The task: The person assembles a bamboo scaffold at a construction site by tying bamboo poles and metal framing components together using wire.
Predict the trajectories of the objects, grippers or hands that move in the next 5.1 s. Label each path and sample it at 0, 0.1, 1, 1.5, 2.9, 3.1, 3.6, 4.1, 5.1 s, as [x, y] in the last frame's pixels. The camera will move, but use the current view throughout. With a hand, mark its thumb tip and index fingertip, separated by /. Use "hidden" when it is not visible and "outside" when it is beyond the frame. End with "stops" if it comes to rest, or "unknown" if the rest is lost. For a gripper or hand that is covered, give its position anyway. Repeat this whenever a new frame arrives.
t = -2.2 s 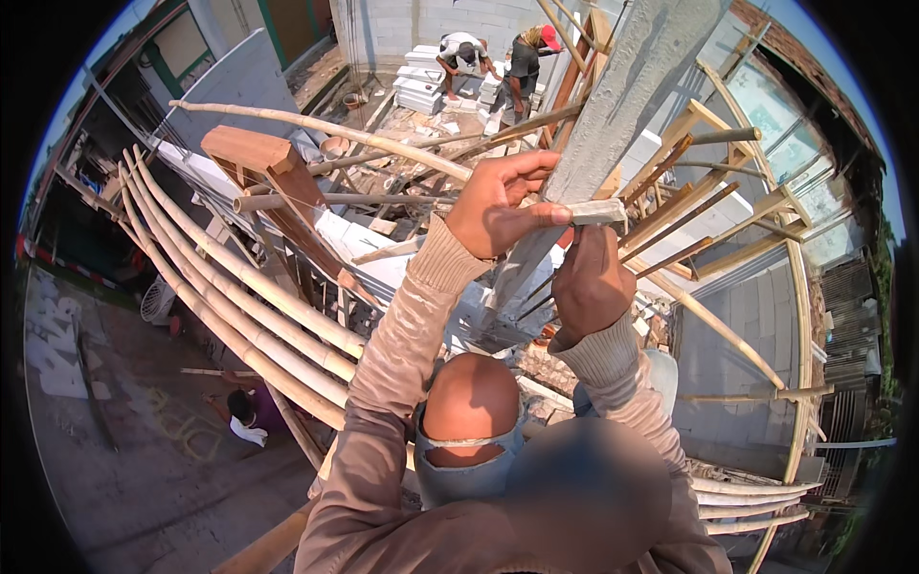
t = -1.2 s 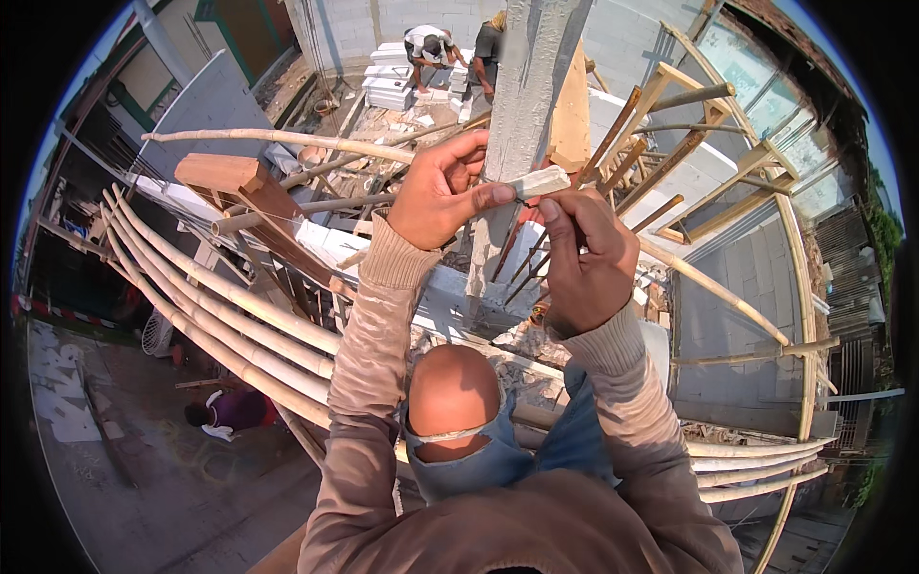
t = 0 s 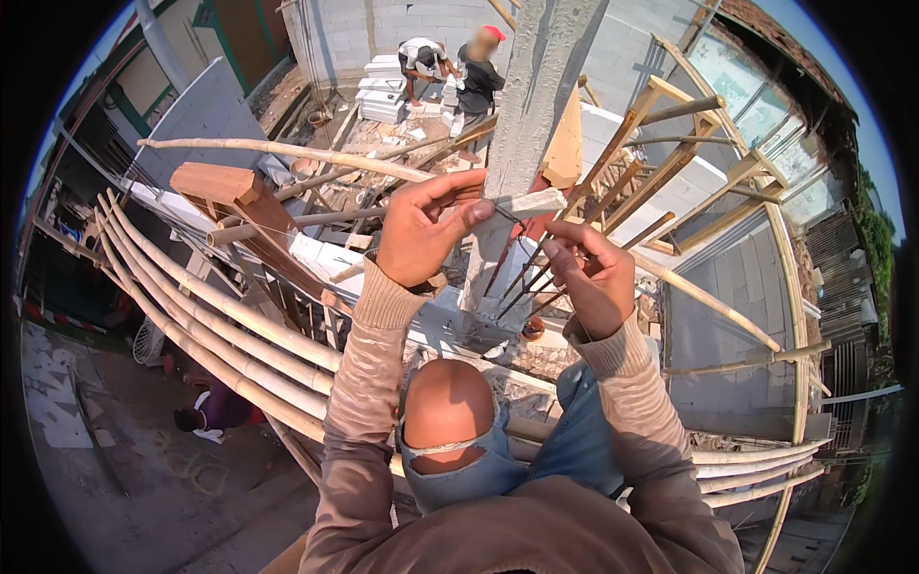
left hand: [485, 206]/[485, 175] [482, 201]/[485, 174] [479, 236]/[472, 202] [475, 236]/[472, 207] [196, 463]/[210, 462] [148, 443]/[161, 444] [102, 449]/[114, 457] [168, 515]/[177, 520] unknown
right hand: [548, 245]/[545, 232] [533, 255]/[542, 232] [532, 115]/[578, 65] [534, 104]/[546, 75] [577, 189]/[590, 155] [592, 219]/[602, 186] [452, 245]/[469, 240] [235, 150]/[241, 153] [99, 151]/[103, 150]

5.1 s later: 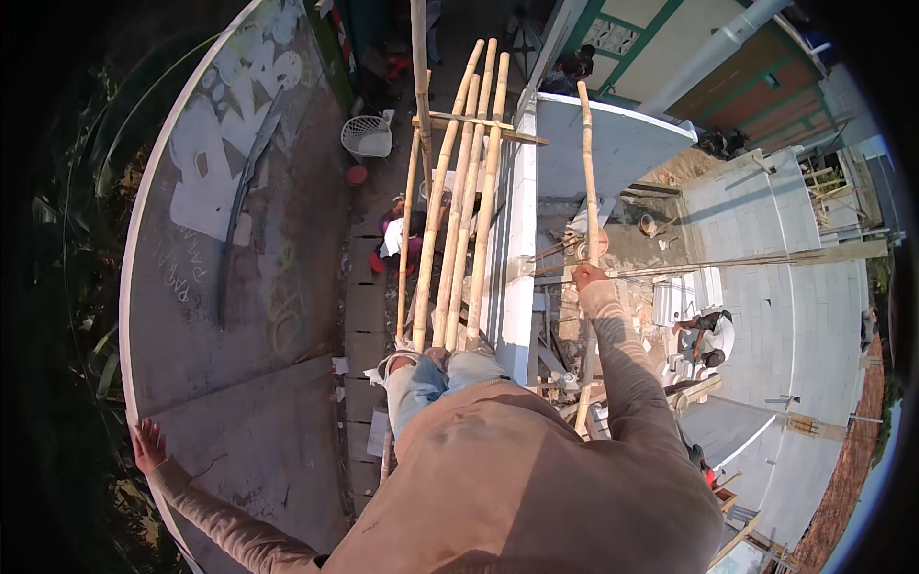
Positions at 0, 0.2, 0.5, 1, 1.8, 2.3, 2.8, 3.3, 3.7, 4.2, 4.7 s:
left hand: [130, 434]/[135, 425] [118, 455]/[124, 451] [119, 356]/[127, 357] [288, 104]/[290, 111] [429, 63]/[435, 70] [429, 99]/[435, 107] [481, 95]/[486, 99] [514, 105]/[515, 103] [516, 113]/[518, 112] [544, 118]/[544, 121] [543, 101]/[542, 102]
right hand: [568, 273]/[570, 278] [570, 204]/[573, 209] [567, 213]/[574, 218] [577, 165]/[577, 167] outside [399, 11]/[402, 4] [396, 13]/[395, 7] [393, 17]/[393, 14] [391, 17]/[387, 15] [411, 39]/[394, 40] [411, 35]/[400, 32]

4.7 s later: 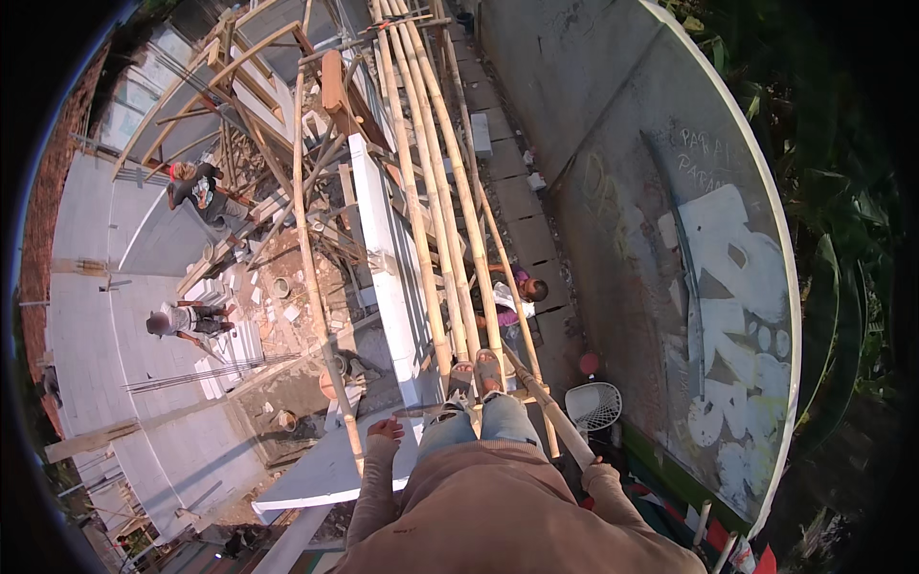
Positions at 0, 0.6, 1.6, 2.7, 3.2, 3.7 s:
brown bamboo pole with green paint stains: hidden hidden hidden [409, 429] [433, 473] [434, 475]
thin bamboo strip: hidden hidden hidden [399, 409] [411, 433] hidden
left hand: [393, 420]/[395, 421] [396, 403]/[398, 409] [446, 438]/[439, 442] [443, 473]/[439, 474] [445, 503]/[435, 505] [445, 513]/[441, 528]
right hand: [587, 465]/[602, 470] [593, 464]/[607, 468] [580, 379]/[582, 376] [441, 376]/[438, 366] [444, 450]/[425, 452] [439, 459]/[430, 458]

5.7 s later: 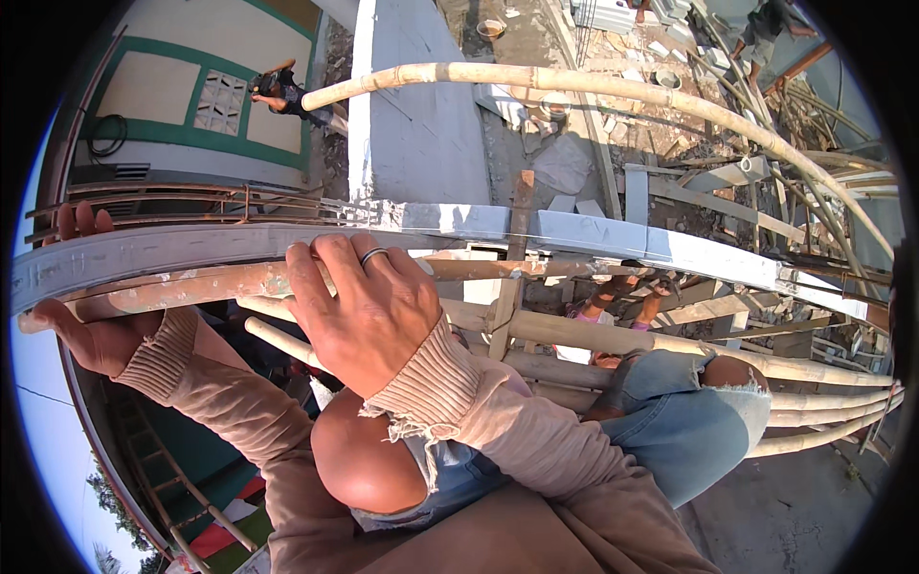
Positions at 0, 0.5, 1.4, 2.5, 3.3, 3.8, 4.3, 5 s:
brown bamboo pole with green paint stains: [273, 278] [246, 273] [116, 292] [58, 271] [48, 277] [41, 271] [95, 271] [223, 244]
right hand: [312, 303]/[319, 252] [298, 296]/[304, 243] [295, 287]/[305, 241] [89, 274]/[100, 236] [64, 269]/[52, 227] [52, 271]/[57, 232] unknown

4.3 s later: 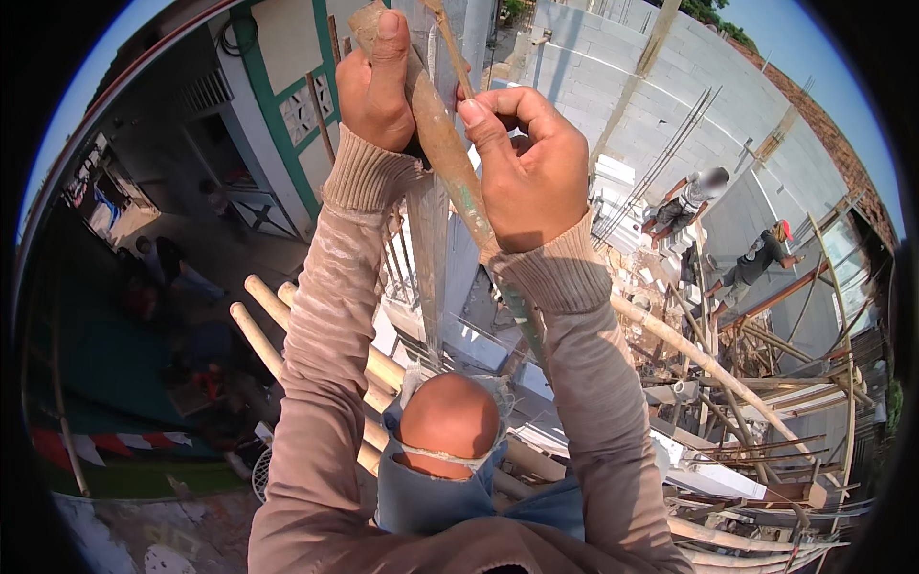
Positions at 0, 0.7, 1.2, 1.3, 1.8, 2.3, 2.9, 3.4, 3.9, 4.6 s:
brown bamboo pole with green paint stains: [462, 194] [470, 255] [443, 280] [441, 265] [439, 264] [409, 304] [442, 249] [504, 254] [511, 228] [526, 270]
thin bamboo strip: [465, 83] [793, 309] [680, 455] [667, 459] [654, 453] hidden hidden hidden hidden hidden
left hand: [385, 28]/[428, 21] [339, 20]/[400, 18] [330, 37]/[355, 31] [359, 32]/[367, 25] [354, 21]/[368, 17] [292, 26]/[309, 23] [382, 7]/[375, 20] [470, 14]/[466, 1] [487, 31]/[477, 25] [540, 44]/[489, 39]
right hand: [472, 107]/[478, 118] [816, 301]/[808, 293] [678, 415]/[691, 415] [661, 438]/[671, 437] [640, 444]/[642, 443] [594, 466]/[597, 464] [598, 461]/[599, 461] [624, 472]/[626, 474] [659, 483]/[659, 487] [638, 37]/[618, 30]

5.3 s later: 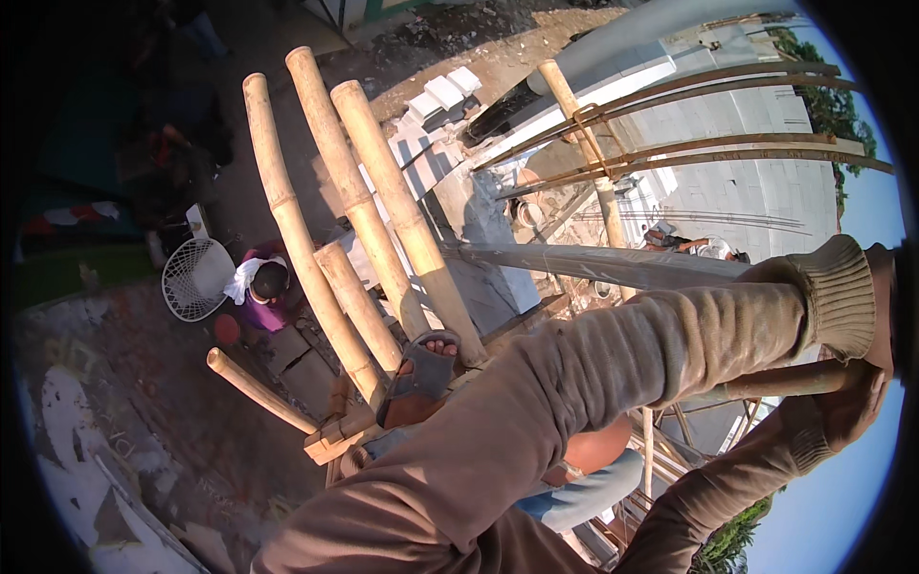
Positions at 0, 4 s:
brown bamboo pole with green paint stains: [761, 383] [791, 380]
left hand: [875, 405]/[861, 329] [500, 327]/[510, 327]

